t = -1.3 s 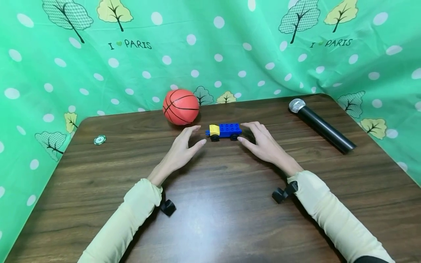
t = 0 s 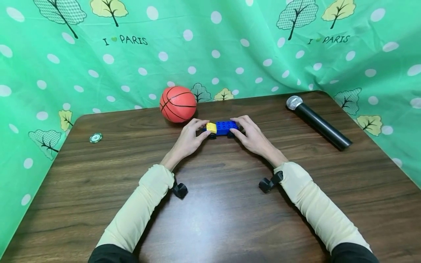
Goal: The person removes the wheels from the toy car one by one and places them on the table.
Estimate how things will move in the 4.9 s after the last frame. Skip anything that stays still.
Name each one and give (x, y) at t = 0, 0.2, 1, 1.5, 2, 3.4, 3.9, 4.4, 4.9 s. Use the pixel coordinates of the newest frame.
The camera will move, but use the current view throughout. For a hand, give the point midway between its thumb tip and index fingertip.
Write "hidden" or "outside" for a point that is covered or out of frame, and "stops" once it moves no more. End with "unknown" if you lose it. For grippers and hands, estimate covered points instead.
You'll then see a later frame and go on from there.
blue and yellow toy car: (222, 128) (222, 128) (220, 127) (220, 128) (212, 139) (218, 142) (220, 143) stops
black toy wheel: (231, 135) (231, 135) (231, 134) (231, 137) (223, 144) hidden hidden hidden hidden
black toy wheel: (212, 136) (212, 136) (210, 135) (209, 139) (202, 149) (228, 153) (230, 153) hidden hidden
left hand: (216, 127) (215, 127) (213, 126) (212, 128) (217, 125) (223, 131) (225, 134) stops
right hand: (238, 125) (237, 124) (238, 125) (239, 126) (228, 134) (230, 126) stops

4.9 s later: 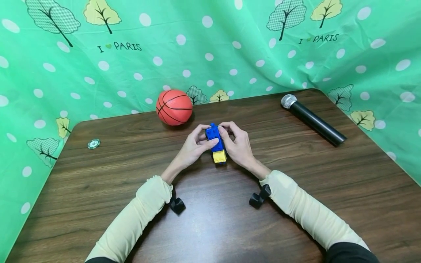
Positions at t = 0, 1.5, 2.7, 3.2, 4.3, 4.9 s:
blue and yellow toy car: (216, 144) (209, 144) (210, 145) (210, 143) (209, 132) (207, 132)
black toy wheel: hidden (219, 152) (220, 153) (220, 151) (219, 143) hidden
black toy wheel: hidden (199, 134) (200, 135) (200, 133) (201, 123) hidden
right hand: (225, 128) (237, 123) (237, 123) (226, 142) (223, 138) (220, 139)

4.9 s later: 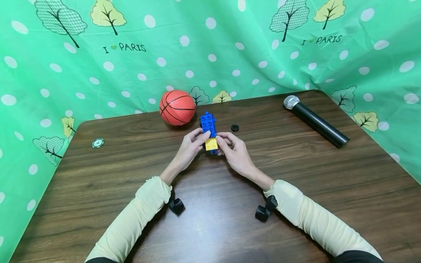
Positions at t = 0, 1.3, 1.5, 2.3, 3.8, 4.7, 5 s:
black toy wheel: hidden (225, 138) (226, 137) (228, 138) (245, 126) stops
black toy wheel: hidden (199, 125) (197, 125) (195, 125) (195, 125) (198, 125) (210, 123)
right hand: (222, 139) (224, 136) (226, 136) (232, 136) (249, 125) (252, 121) (241, 120)

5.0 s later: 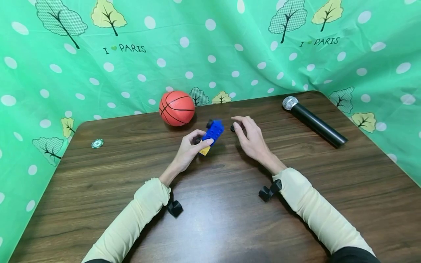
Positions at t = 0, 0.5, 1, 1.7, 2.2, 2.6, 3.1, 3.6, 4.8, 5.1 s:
blue and yellow toy car: (212, 137) (210, 141) (205, 137) (210, 143) (212, 145) stops
black toy wheel: hidden (199, 135) (208, 125) (219, 132) hidden hidden hidden hidden hidden hidden
black toy wheel: (210, 123) (219, 133) (215, 145) (219, 152) (220, 155) (218, 158) (219, 159) stops
left hand: (216, 140) (214, 133) (208, 128) (217, 133) stops
right hand: (240, 121) (228, 130) (221, 145) (224, 130) stops

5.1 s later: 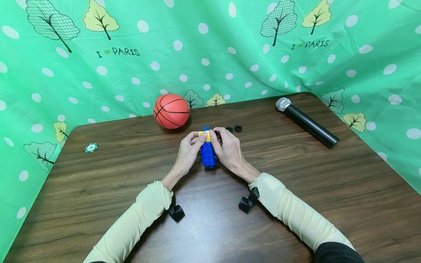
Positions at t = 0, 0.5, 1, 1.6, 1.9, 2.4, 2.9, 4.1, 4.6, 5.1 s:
black toy wheel: hidden hidden hidden (218, 134) (219, 132) (223, 131) (234, 130) (248, 125) stops
right hand: (218, 133) (215, 134) (214, 134) (218, 132) (219, 131) (226, 130) (237, 129) (252, 123) stops

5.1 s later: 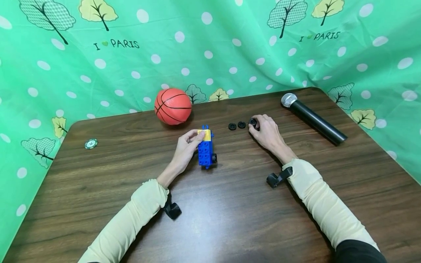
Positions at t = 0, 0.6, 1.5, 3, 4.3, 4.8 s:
blue and yellow toy car: (205, 148) (206, 147) (207, 145) (209, 134) (205, 133) (205, 133)
black toy wheel: (214, 159) (214, 158) (216, 156) hidden (228, 139) (228, 137)
right hand: (259, 122) (258, 122) (221, 152) (226, 140) (229, 137) (231, 136)

